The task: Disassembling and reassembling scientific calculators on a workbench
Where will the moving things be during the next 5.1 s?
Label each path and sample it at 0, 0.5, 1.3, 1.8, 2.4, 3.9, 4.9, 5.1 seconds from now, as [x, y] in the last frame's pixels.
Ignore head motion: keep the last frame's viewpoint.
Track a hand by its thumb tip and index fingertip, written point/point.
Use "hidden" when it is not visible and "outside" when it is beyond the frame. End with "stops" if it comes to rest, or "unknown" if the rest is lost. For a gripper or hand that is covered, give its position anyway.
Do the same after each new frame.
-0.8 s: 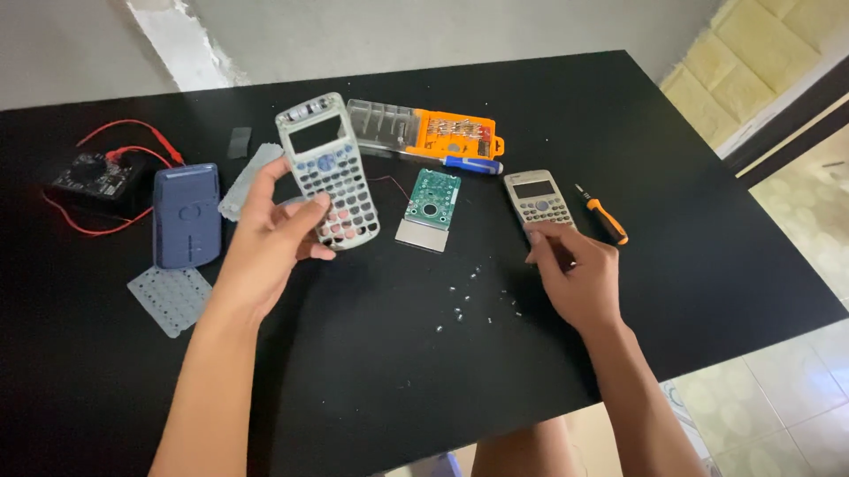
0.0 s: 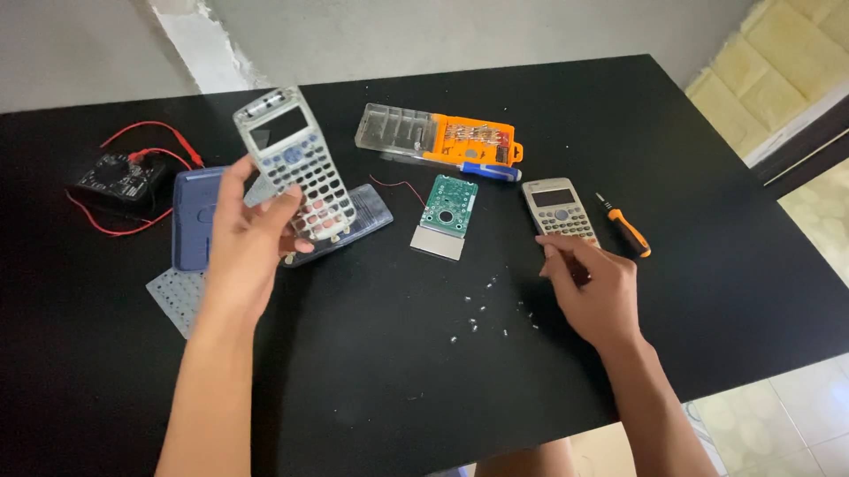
empty silver calculator faceplate: [295, 166] [415, 221] [422, 222] [416, 219] [285, 165] [414, 223] stops
left hand: [293, 190]/[267, 157] [407, 247]/[393, 200] [412, 248]/[402, 205] [407, 247]/[394, 200] [284, 193]/[247, 166] [416, 253]/[385, 201] [419, 256]/[393, 210] [413, 254]/[386, 209]
right hand: [549, 249]/[537, 245] [543, 251]/[534, 245] [545, 251]/[536, 244] [543, 250]/[533, 243] [542, 250]/[531, 243] [624, 320]/[611, 310] [566, 311]/[553, 300] [533, 243]/[522, 233]

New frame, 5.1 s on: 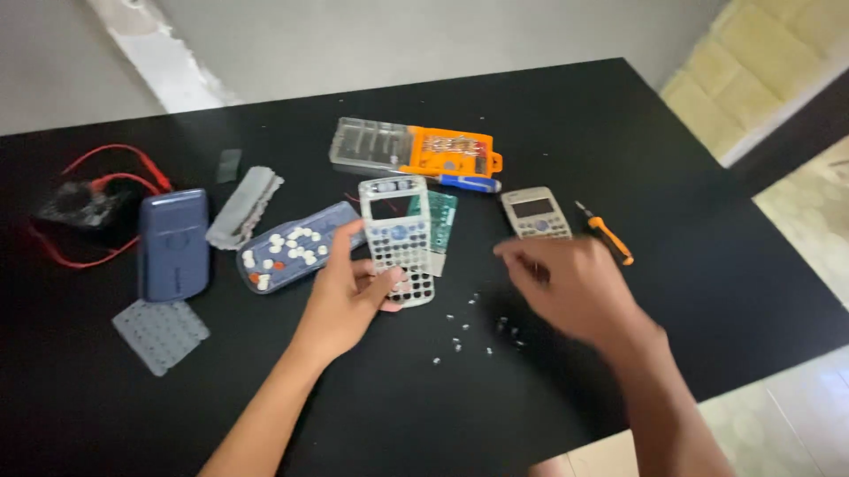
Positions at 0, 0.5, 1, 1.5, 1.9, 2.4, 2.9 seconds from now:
assembled silver scientific calculator: [543, 231] [543, 231] [543, 231] [531, 236] [507, 193] [493, 194] [485, 194]
right hand: [513, 259]/[503, 249] [611, 171]/[598, 160] [573, 193]/[569, 191] [515, 232]/[543, 210] [534, 188]/[527, 173] [518, 189]/[516, 173] [516, 183]/[514, 172]

